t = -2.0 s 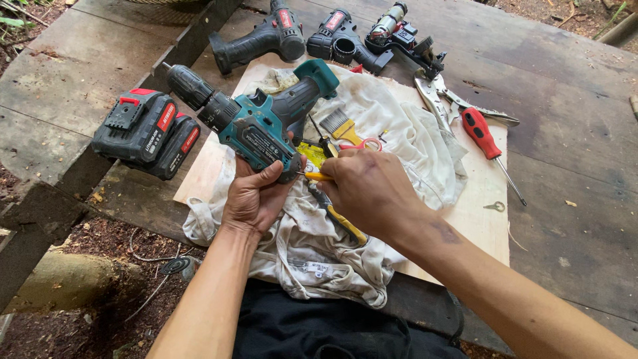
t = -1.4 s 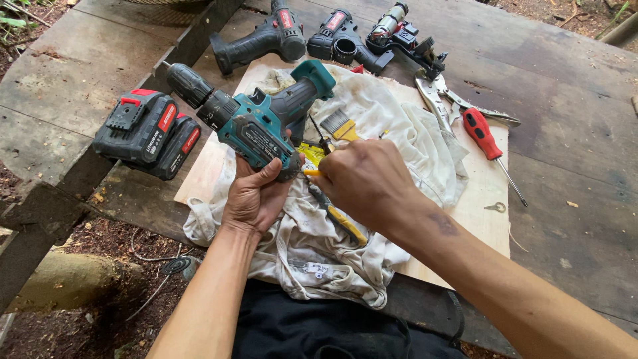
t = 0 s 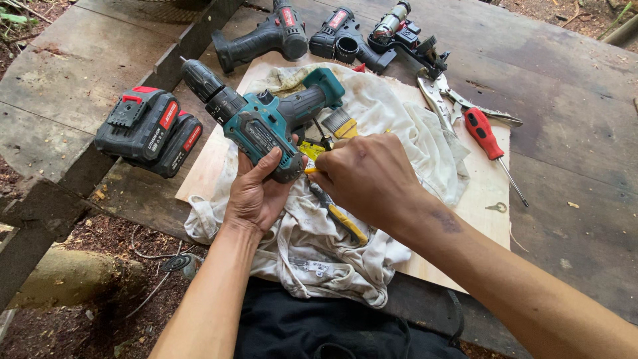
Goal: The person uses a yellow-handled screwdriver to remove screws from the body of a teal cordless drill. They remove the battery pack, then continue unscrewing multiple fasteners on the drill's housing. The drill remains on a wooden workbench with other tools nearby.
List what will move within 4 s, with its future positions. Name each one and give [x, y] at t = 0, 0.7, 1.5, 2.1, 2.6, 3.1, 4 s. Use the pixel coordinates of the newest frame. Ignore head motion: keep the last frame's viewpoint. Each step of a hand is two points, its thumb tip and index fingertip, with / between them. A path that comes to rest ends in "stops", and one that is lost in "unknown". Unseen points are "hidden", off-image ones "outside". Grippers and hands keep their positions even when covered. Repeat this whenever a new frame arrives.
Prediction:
right hand: [311, 176]/[333, 179] [313, 180]/[323, 160] [313, 173]/[339, 176] [310, 166]/[334, 166] [319, 167]/[320, 164] [319, 194]/[332, 168] [329, 172]/[328, 171]

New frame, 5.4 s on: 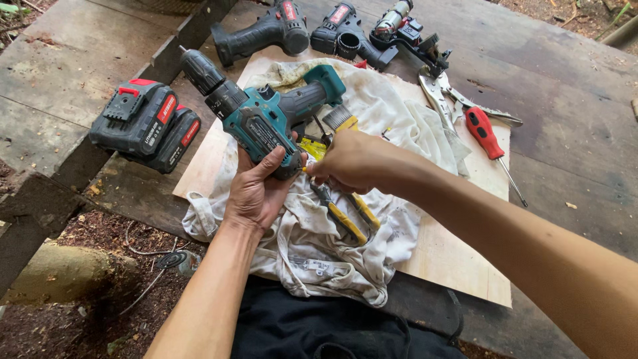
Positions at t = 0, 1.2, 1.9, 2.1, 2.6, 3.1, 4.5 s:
yellow-handled screwdriver: [305, 170] hidden [308, 173] [304, 170] [303, 171] [302, 170] [323, 186]
right hand: [310, 173]/[323, 186] [318, 170]/[321, 171] [319, 175]/[317, 172] [317, 176]/[320, 173] [302, 170]/[318, 188] [318, 171]/[321, 172] [302, 178]/[326, 197]

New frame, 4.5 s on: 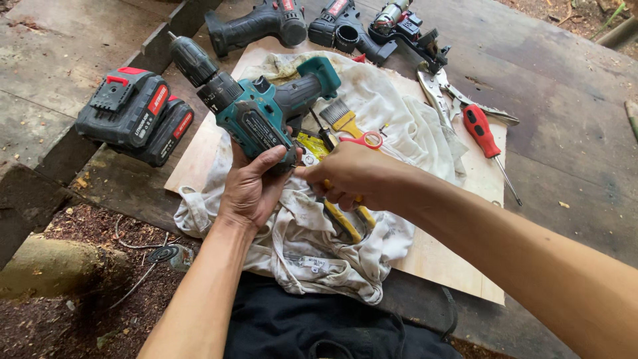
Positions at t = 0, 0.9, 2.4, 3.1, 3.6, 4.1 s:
yellow-handled screwdriver: [321, 181] [298, 162] [300, 158] [291, 160] [302, 168] [292, 163]
left hand: [281, 152]/[260, 113] [281, 135]/[256, 105] [279, 133]/[252, 104] [263, 118]/[250, 105] stops
right hand: [299, 172]/[324, 193] [296, 159]/[319, 174] [303, 165]/[305, 151] [295, 163]/[311, 163] [283, 180]/[301, 152] [290, 166]/[304, 166]

